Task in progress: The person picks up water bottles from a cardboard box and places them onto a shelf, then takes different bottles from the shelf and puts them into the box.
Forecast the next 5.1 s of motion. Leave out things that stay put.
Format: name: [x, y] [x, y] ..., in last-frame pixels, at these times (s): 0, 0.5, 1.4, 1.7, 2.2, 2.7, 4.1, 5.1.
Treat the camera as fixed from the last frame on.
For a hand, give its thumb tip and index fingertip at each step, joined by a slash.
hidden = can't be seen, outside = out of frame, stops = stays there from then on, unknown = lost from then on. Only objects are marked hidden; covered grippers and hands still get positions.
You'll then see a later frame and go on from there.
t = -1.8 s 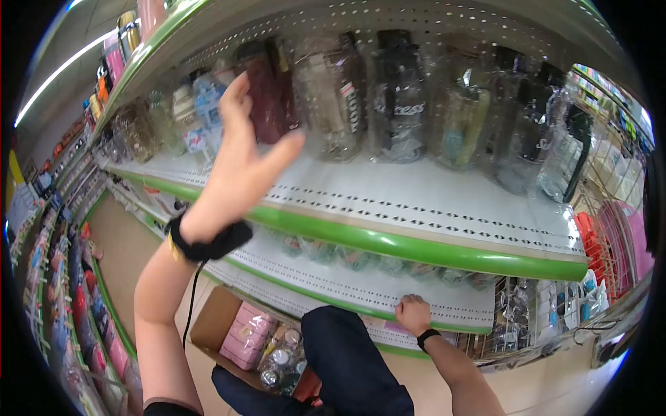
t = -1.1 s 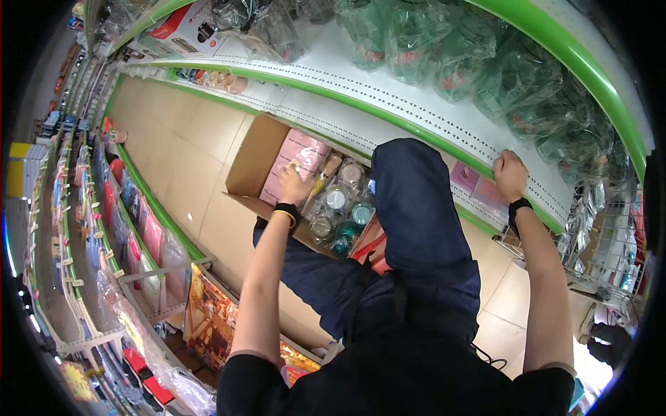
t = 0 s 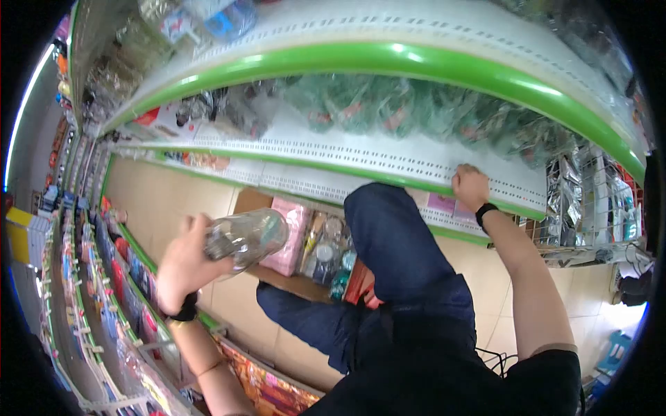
olive-lidded clear bottle: [246, 236] [444, 88] hidden hidden hidden hidden hidden hidden
clear bottle with pale gray lid: [325, 257] [325, 257] [325, 257] [325, 257] [325, 257] hidden [305, 254] hidden

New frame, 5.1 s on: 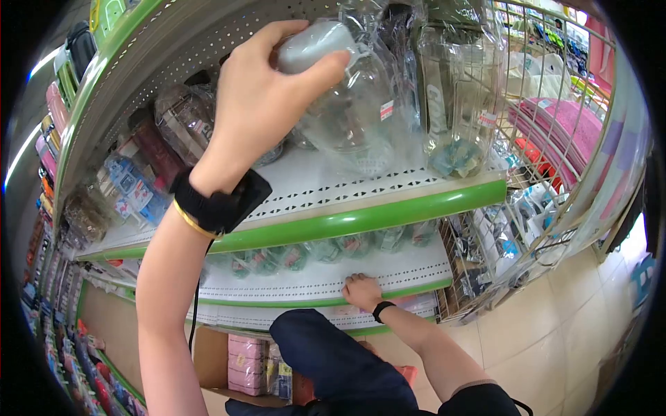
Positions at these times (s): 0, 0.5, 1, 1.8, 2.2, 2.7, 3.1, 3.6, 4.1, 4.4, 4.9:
clear bottle with pale gray lid: [343, 99] [370, 111] stops
beige bottle with strap: hidden hidden hidden [283, 352] [273, 359] [199, 344] [131, 247] [276, 134] [289, 125] stops
left hand: [338, 60]/[302, 31] [370, 73]/[325, 21] [253, 333]/[257, 329] [288, 358]/[276, 345] [278, 363]/[259, 356] [180, 355]/[163, 327] [64, 302]/[57, 263] [255, 99]/[238, 81] [246, 117]/[202, 102] [253, 324]/[255, 335] [266, 367]/[256, 360]

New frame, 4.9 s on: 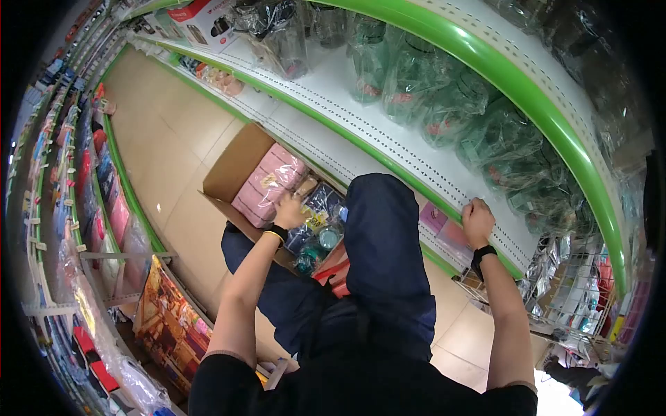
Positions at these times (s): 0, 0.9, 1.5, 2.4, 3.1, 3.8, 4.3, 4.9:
blue-lidded bottle: [341, 214] [330, 212] [322, 211] hidden [608, 66] stops
green bottle with mint lid: [329, 238] [329, 238] [329, 238] [329, 238] [329, 238] [329, 238] [329, 235] [322, 211]
left hand: [308, 215]/[300, 200] [357, 219]/[351, 208] [313, 222]/[313, 199] unknown

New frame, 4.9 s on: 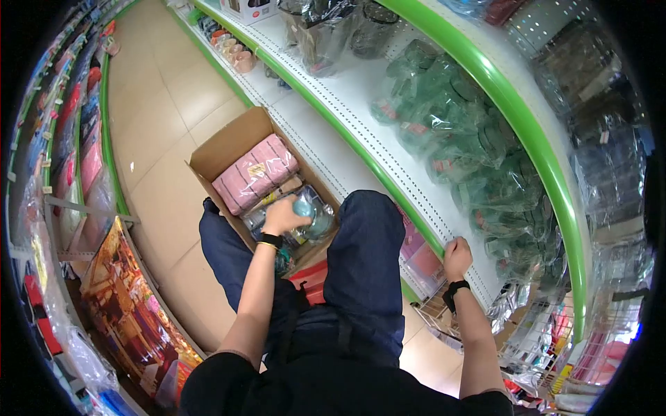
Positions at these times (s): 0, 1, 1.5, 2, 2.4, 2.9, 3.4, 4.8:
green bottle with mint lid: [312, 215] hidden [599, 99] [593, 97] stops

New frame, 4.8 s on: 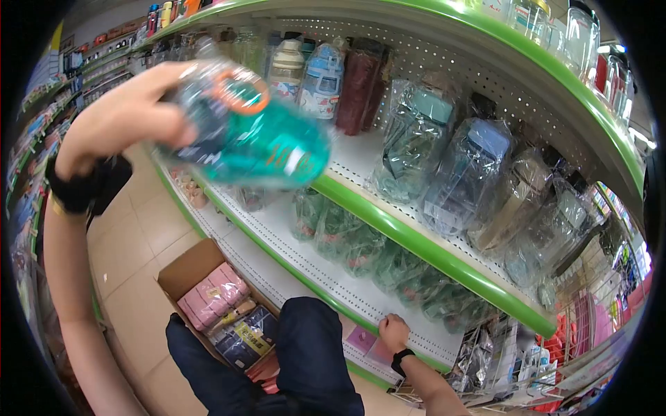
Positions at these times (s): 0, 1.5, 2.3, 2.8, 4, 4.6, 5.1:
teal bottle with orange ring: [250, 130] [366, 114] [365, 120] [329, 107] [269, 325] hidden hidden
left hand: [187, 137]/[230, 94] [395, 65]/[372, 45] [386, 95]/[385, 65] [330, 59]/[329, 4] [269, 329]/[255, 311] [283, 333]/[278, 324] [241, 287]/[209, 269]

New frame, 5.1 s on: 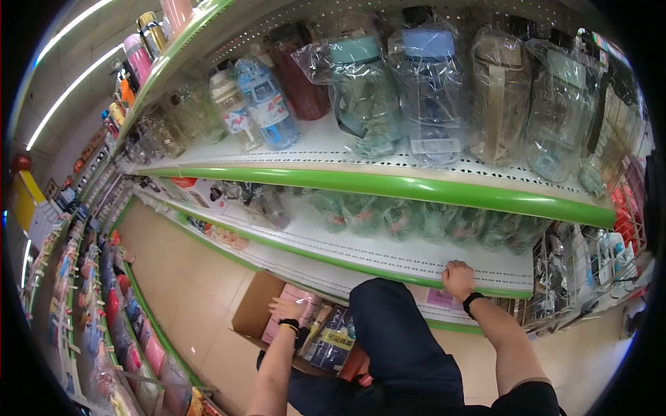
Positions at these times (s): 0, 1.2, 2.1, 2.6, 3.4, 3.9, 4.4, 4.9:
green bottle with mint lid: [364, 99] [351, 100] [229, 281] [324, 337] hidden hidden hidden hidden
left hand: [306, 299]/[271, 298] [376, 55]/[344, 48] [214, 297]/[177, 284] [325, 340]/[309, 322] [352, 351]/[345, 339] [313, 272]/[274, 258] [444, 43]/outside [446, 55]/[418, 42]

